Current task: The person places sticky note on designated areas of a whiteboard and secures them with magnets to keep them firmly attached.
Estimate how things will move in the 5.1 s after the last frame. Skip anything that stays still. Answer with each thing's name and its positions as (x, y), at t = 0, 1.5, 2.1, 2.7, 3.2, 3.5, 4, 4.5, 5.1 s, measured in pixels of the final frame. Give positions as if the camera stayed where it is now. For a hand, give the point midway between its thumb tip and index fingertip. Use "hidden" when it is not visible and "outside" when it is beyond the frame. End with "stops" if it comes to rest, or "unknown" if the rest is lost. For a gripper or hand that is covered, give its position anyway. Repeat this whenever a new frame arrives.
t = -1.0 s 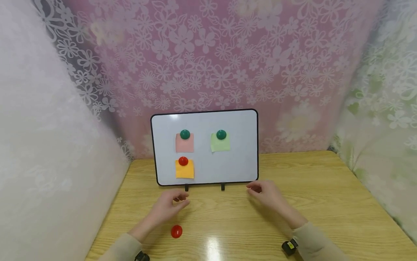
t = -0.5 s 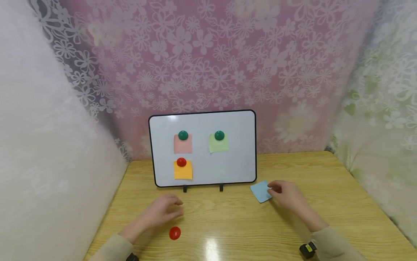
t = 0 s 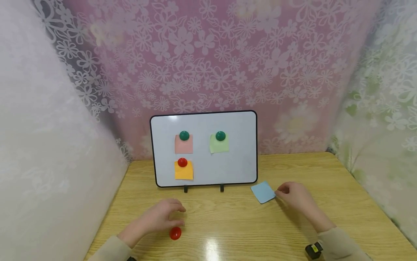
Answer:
left hand: (190, 217) (186, 233) (184, 236) stops

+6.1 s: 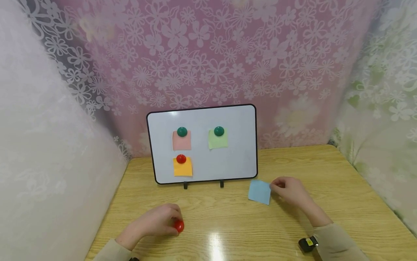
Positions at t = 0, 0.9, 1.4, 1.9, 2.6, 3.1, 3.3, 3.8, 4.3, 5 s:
round red magnet: (179, 226) (186, 216) (191, 210) (195, 206) (202, 199) (208, 194) (209, 192) (214, 189) (216, 182) (215, 178)
blue sticky note: (259, 191) (253, 190) (249, 189) (245, 188) (238, 187) (227, 184) (225, 183) (222, 181) (221, 178) (222, 176)
left hand: (186, 229) (192, 219) (197, 212) (202, 208) (207, 201) (214, 195) (216, 194) (220, 190) (222, 184) (221, 179)
right hand: (274, 186) (267, 184) (263, 182) (259, 182) (252, 180) (242, 177) (239, 177) (235, 175) (234, 172) (234, 171)

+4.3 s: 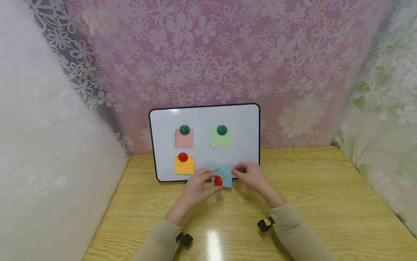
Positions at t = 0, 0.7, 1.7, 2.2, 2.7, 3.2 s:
round red magnet: (218, 181) (217, 177) (221, 166) (220, 162) stops
blue sticky note: (223, 177) (224, 176) (224, 172) (223, 169) stops
left hand: (224, 183) (224, 179) (227, 167) (226, 162) (227, 160) (226, 159)
right hand: (236, 171) (236, 171) (236, 166) (234, 162) stops

